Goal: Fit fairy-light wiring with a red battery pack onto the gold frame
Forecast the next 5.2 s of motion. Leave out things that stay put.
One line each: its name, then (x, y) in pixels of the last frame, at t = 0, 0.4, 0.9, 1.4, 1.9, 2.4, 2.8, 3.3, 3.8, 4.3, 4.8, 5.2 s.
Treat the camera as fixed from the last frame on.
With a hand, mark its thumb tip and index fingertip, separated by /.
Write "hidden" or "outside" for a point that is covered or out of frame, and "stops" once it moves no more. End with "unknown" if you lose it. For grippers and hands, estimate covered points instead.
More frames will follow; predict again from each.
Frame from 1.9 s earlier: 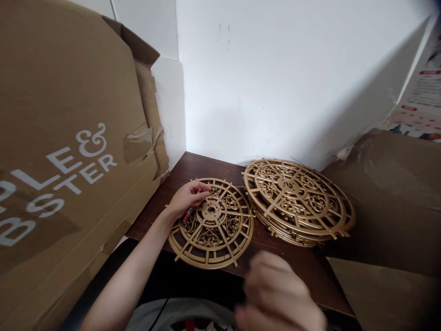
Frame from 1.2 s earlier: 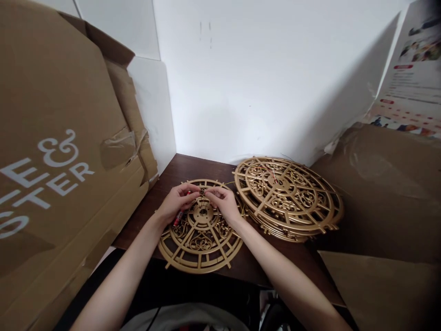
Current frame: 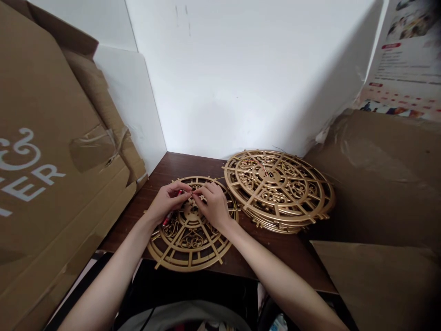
red battery pack: (170, 214) (168, 215) (169, 211) (172, 192) (175, 204) (175, 202) (175, 202) stops
left hand: (192, 195)/(191, 191) (190, 191)/(189, 191) (182, 188)/(183, 183) (173, 184)/(172, 170) (189, 195)/(191, 188) (189, 194)/(190, 184) (190, 192)/(189, 184) (190, 195)/(190, 187) (190, 193)/(190, 185) (191, 194)/(190, 185) (193, 197)/(192, 187) (185, 184)/(191, 183)

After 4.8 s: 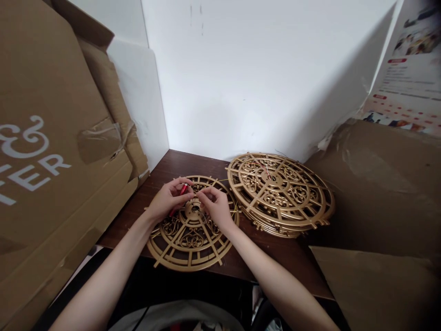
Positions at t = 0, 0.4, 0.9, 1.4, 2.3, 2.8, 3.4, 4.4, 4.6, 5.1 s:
red battery pack: (178, 200) (180, 198) (182, 204) (183, 206) (176, 212) (171, 205) (175, 201) (182, 200) (182, 201) (178, 202)
thin fairy-light lead wire: (196, 194) (194, 191) (197, 192) (197, 193) (195, 192) (189, 197) stops
left hand: (195, 195)/(194, 185) (188, 182)/(194, 181) (195, 192)/(200, 188) (196, 193)/(199, 192) (194, 191)/(193, 191) (186, 183)/(184, 185) (183, 181)/(178, 185) (188, 185)/(183, 187) stops
right hand: (197, 193)/(197, 196) (197, 192)/(197, 197) (197, 193)/(197, 197) (197, 194)/(197, 197) (196, 194)/(195, 193) (193, 204)/(190, 203) (177, 218)/(178, 218) (178, 214)/(177, 217) (179, 214)/(177, 217) (176, 218)/(175, 220)

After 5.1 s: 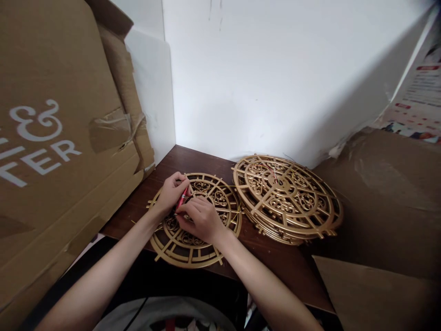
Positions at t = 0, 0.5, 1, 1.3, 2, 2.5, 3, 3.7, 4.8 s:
red battery pack: (182, 199) (183, 212) (184, 212) (185, 212) (184, 211) (184, 211) (183, 212) stops
thin fairy-light lead wire: (191, 192) (201, 189) (200, 189) (201, 189) (199, 188) (201, 188) (199, 189) (202, 188) (198, 192)
left hand: (193, 182)/(186, 184) (199, 191)/(197, 192) (198, 193)/(197, 191) (199, 193)/(199, 189) (199, 192)/(197, 190) (199, 192)/(200, 188) (199, 191)/(196, 191) (199, 192)/(200, 189) (199, 193)/(197, 192)
right hand: (179, 214)/(177, 217) (205, 190)/(203, 193) (203, 192)/(200, 192) (204, 192)/(200, 194) (202, 192)/(198, 192) (206, 190)/(202, 192) (204, 193)/(199, 193) (205, 190)/(203, 190) (199, 193)/(199, 192)

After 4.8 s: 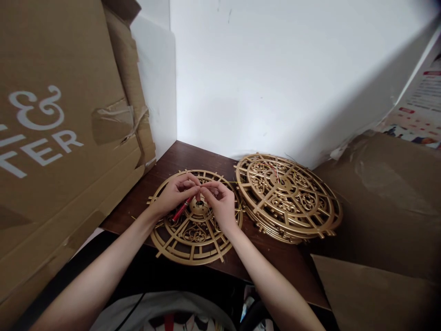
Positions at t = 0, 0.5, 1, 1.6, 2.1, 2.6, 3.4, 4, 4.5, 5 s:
red battery pack: (183, 209) (185, 209) (185, 208) (185, 207) (184, 209) (180, 198) (180, 191) (181, 195) (184, 197) (183, 199)
thin fairy-light lead wire: (201, 188) (203, 188) (203, 187) (203, 187) (203, 188) (194, 188) (189, 186) (191, 187) (193, 190) (194, 191)
left hand: (202, 189)/(199, 188) (202, 189)/(200, 183) (203, 190)/(199, 183) (202, 189)/(198, 183) (202, 189)/(197, 185) (191, 176)/(183, 178) (187, 173)/(178, 177) (189, 176)/(180, 179) (192, 180)/(182, 182) (192, 181)/(183, 184)
right hand: (202, 189)/(202, 188) (204, 186)/(205, 188) (205, 186)/(206, 189) (206, 186)/(207, 188) (204, 187)/(206, 189) (202, 194)/(197, 191) (181, 210)/(176, 207) (179, 210)/(180, 212) (179, 211)/(182, 217) (180, 213)/(180, 217)

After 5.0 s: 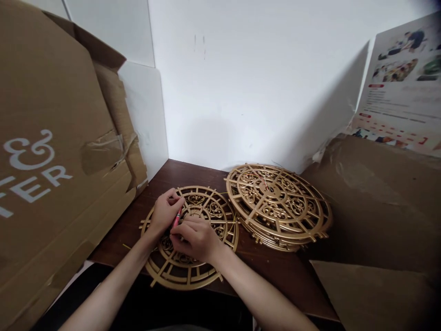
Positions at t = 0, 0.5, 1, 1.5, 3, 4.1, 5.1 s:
red battery pack: (177, 219) (174, 218) (174, 220) (175, 221) (176, 222) (170, 220) (164, 218)
right hand: (173, 234)/(174, 239) (172, 235)/(178, 240) (173, 235)/(180, 238) (171, 239)/(181, 240) (175, 238)/(182, 242) (180, 225)/(182, 229) (197, 204)/(197, 212)

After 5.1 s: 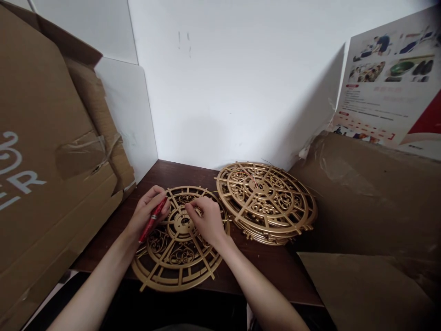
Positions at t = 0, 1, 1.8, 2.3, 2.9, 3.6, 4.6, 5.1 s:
red battery pack: (152, 221) (162, 237) (163, 225) stops
thin fairy-light lead wire: (182, 205) (186, 208) (182, 195) (180, 196) (179, 200) (183, 211) (188, 206) (190, 201)
left hand: (168, 194)/(162, 198) (186, 213)/(188, 221) (179, 199)/(183, 203) stops
right hand: (187, 204)/(187, 212) (200, 197)/(196, 197) (196, 218)/(185, 229) (182, 224)/(183, 226) (181, 223)/(181, 226) (182, 220)/(182, 224) (187, 207)/(196, 178) (195, 209)/(180, 206)

